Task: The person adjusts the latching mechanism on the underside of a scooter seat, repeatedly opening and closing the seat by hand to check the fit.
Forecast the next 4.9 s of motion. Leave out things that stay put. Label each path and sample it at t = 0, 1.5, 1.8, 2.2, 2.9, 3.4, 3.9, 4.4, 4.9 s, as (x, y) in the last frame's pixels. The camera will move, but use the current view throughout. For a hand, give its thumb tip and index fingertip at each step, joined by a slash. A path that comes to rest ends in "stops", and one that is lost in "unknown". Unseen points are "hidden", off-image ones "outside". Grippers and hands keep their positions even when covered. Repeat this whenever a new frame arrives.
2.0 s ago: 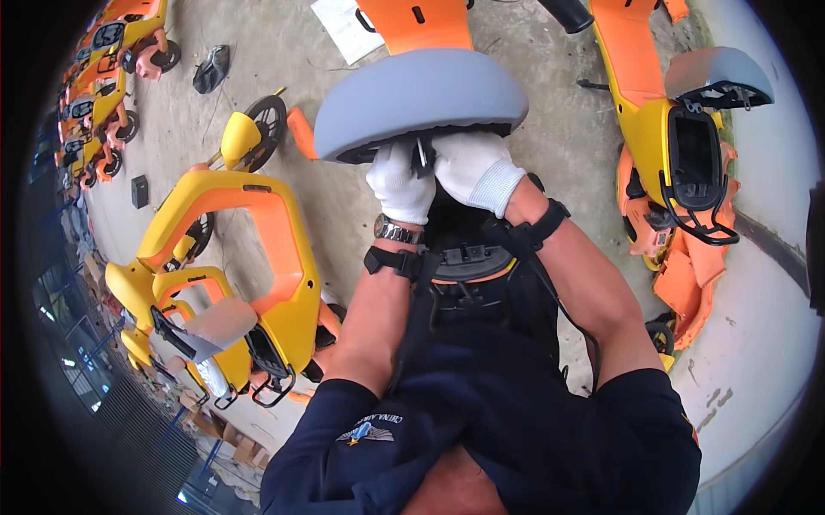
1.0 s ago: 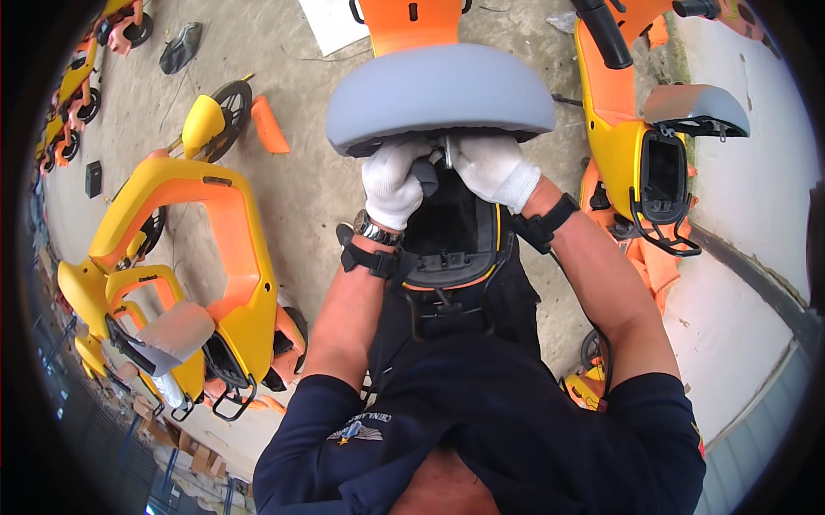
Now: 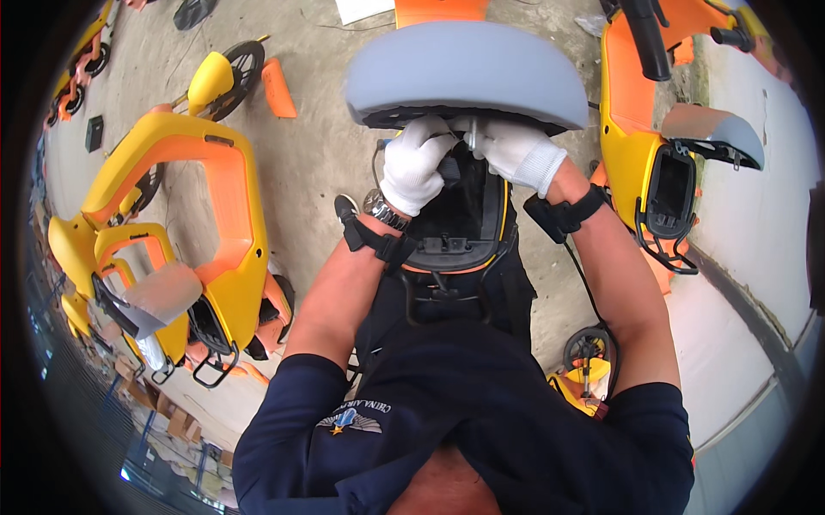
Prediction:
gray scooter seat with silver cover: (467, 73) (472, 79) (473, 82) (475, 81) (472, 83) (471, 84) (470, 80) (460, 83) (455, 170)
left hand: (448, 149)/(453, 141) (465, 142)/(469, 133) (467, 144)/(467, 138) (467, 135)/(471, 135) (471, 127)/(474, 135) (462, 124)/(467, 128) (492, 149)/(493, 138) (351, 132)/(352, 127) (348, 199)/(353, 185)
right hand: (464, 133)/(466, 138) (479, 142)/(480, 134) (479, 138)/(480, 134) (482, 132)/(482, 128) (483, 138)/(484, 132) (501, 137)/(503, 136) (502, 131)/(502, 125) (577, 157)/(570, 156) (563, 192)/(554, 184)

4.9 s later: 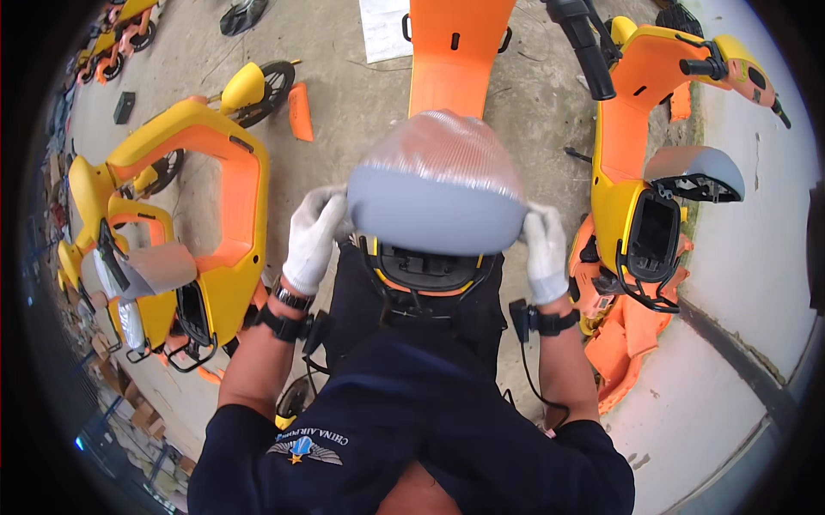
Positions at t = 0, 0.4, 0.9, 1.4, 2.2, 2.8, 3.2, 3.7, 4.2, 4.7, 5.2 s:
gray scooter seat with silver cover: (437, 187) (427, 224) (430, 226) (431, 223) (442, 215) (442, 221) (437, 223) (414, 225) (434, 142) (471, 104) (410, 95)
left hand: (343, 196)/(350, 189) (372, 244)/(369, 238) (376, 258)/(367, 244) (411, 166)/(402, 151) (411, 168)/(414, 162) (468, 192)/(471, 153) (421, 200)/(417, 164) (380, 198)/(362, 183) (416, 138)/(381, 93) (484, 167)/(497, 148) (495, 164)/(490, 156)
right hand: (533, 214)/(526, 208) (488, 262)/(490, 260) (457, 161)/(455, 148) (475, 162)/(474, 171) (485, 181)/(486, 181) (466, 170)/(469, 159) (492, 187)/(495, 174) (474, 191)/(464, 199) (476, 186)/(473, 174) (486, 163)/(505, 160) (471, 166)/(477, 154)

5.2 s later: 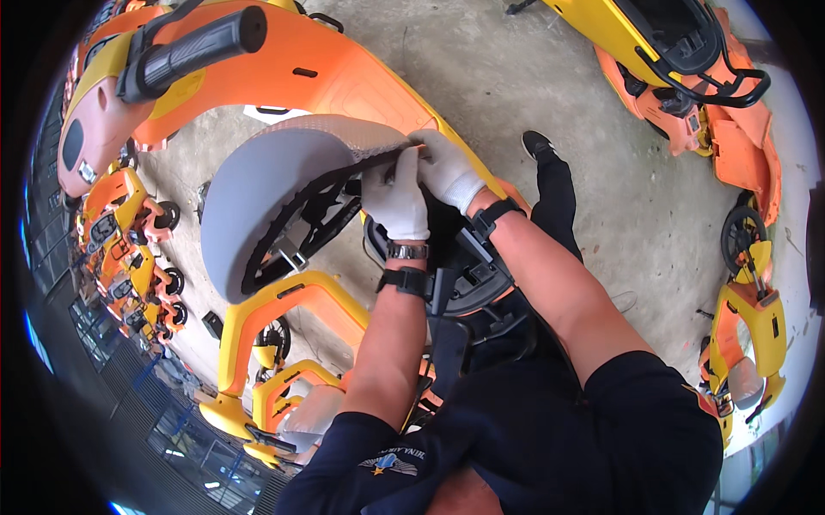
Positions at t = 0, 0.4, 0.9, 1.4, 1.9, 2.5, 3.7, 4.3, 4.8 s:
gray scooter seat with silver cover: (297, 191) (296, 195) (287, 196) (293, 197) (304, 208) (355, 124) (321, 170) (297, 183) (298, 183)
left hand: (409, 152)/(400, 150) (413, 151)/(405, 151) (419, 144)/(389, 138) (408, 173)/(397, 176) (425, 177)/(414, 168) (378, 226)/(367, 221) (364, 206)/(358, 205) stops
right hand: (417, 159)/(413, 140) (411, 173)/(418, 164) (408, 166)/(413, 165) (408, 181)/(411, 180) (410, 179)/(410, 177) (388, 223)/(371, 212) (382, 200)/(372, 189) (348, 213)/(370, 208) (349, 212)/(377, 210)

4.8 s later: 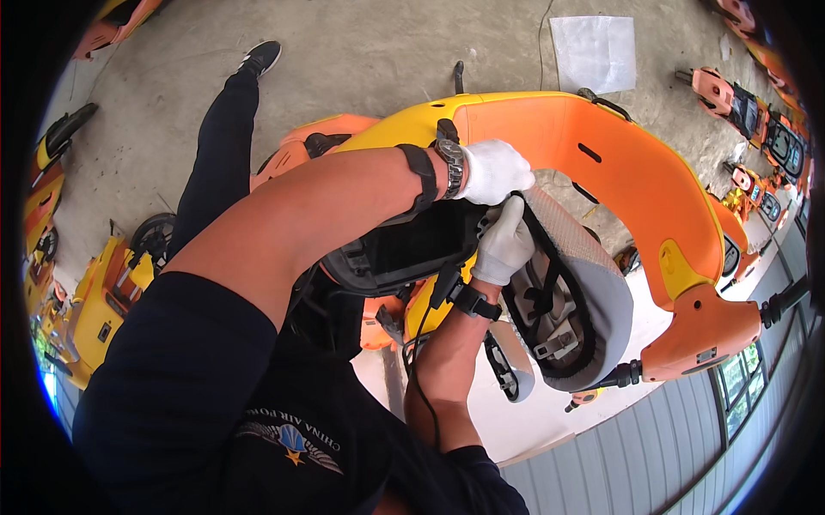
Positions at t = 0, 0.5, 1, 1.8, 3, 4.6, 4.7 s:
gray scooter seat with silver cover: (575, 288) (570, 290) (552, 283) (558, 285) (554, 270) (566, 293) (567, 289)
left hand: (501, 190)/(507, 188) (497, 192)/(501, 186) (494, 181)/(500, 171) (499, 178)/(501, 172) (488, 174)/(485, 160) (495, 202)/(505, 184) (490, 198)/(503, 182)
right hand: (518, 198)/(491, 215) (489, 224)/(469, 237) (490, 266)/(486, 258) (490, 251)/(484, 245) (476, 230)/(485, 226) (499, 232)/(514, 219) (499, 225)/(511, 214)

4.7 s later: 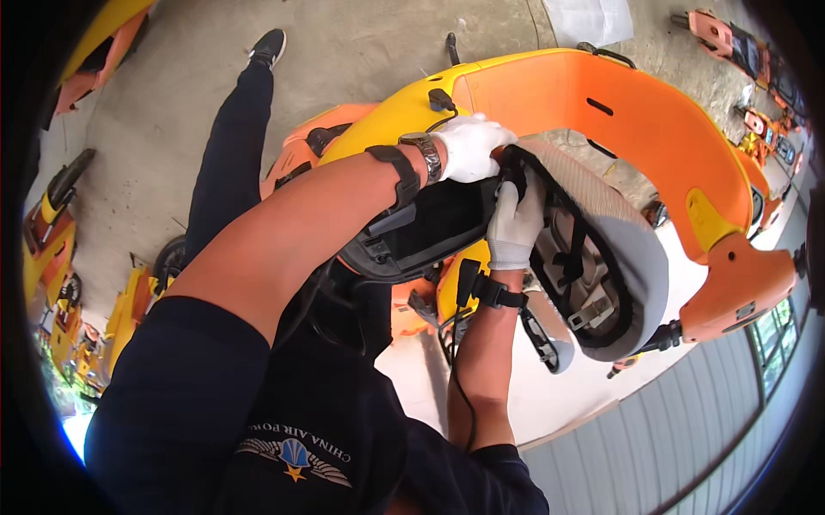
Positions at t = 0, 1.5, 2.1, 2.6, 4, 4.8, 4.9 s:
gray scooter seat with silver cover: (597, 248) (604, 233) (595, 245) (597, 248) (560, 203) (508, 217) (534, 192)
left hand: (500, 162)/(512, 144) (508, 167)/(519, 158) (511, 163)/(506, 152) (500, 138)/(496, 124) (481, 85)/(480, 82) (470, 90)/(480, 69) (479, 104)/(473, 86)
right hand: (514, 189)/(525, 176) (486, 211)/(506, 170) (463, 198)/(466, 185) (484, 151)/(482, 140) (447, 135)/(463, 115) (490, 168)/(501, 144) (463, 135)/(465, 115)

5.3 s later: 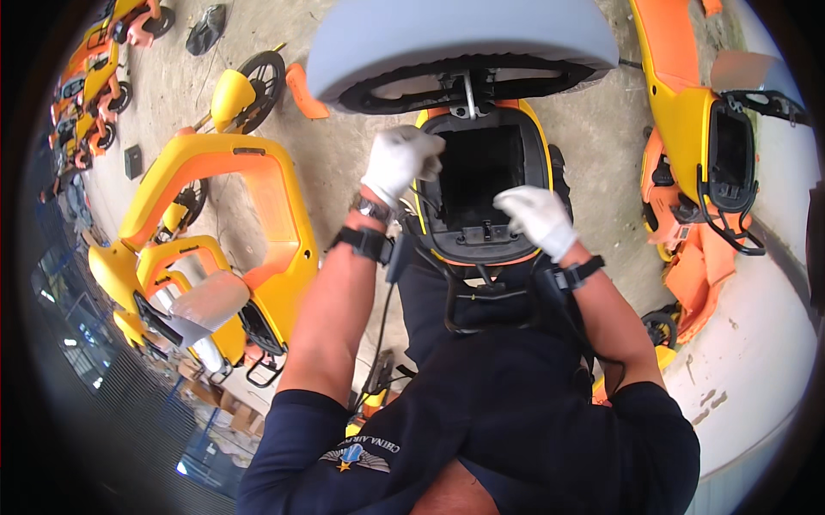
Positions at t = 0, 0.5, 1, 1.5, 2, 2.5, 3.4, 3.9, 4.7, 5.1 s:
gray scooter seat with silver cover: (462, 45) (462, 45) (460, 168) (484, 195) (509, 205) stops
left hand: (437, 141)/(438, 153) (477, 332)/(472, 317) (466, 317)/(463, 313) (472, 315)/(463, 314) (478, 304)/(472, 299) (474, 283)/(460, 274) (489, 377)/(470, 373) (532, 269)/(518, 261) (553, 283)/(536, 256) (562, 283)/(542, 263)
right hand: (510, 202)/(503, 204) (624, 79)/(644, 20) (547, 211)/(514, 145) (537, 259)/(512, 267) (586, 92)/(577, 66) (600, 203)/(596, 193) (576, 216)/(578, 188) (677, 235)/(675, 221) (669, 232)/(665, 247) (624, 268)/(626, 270)

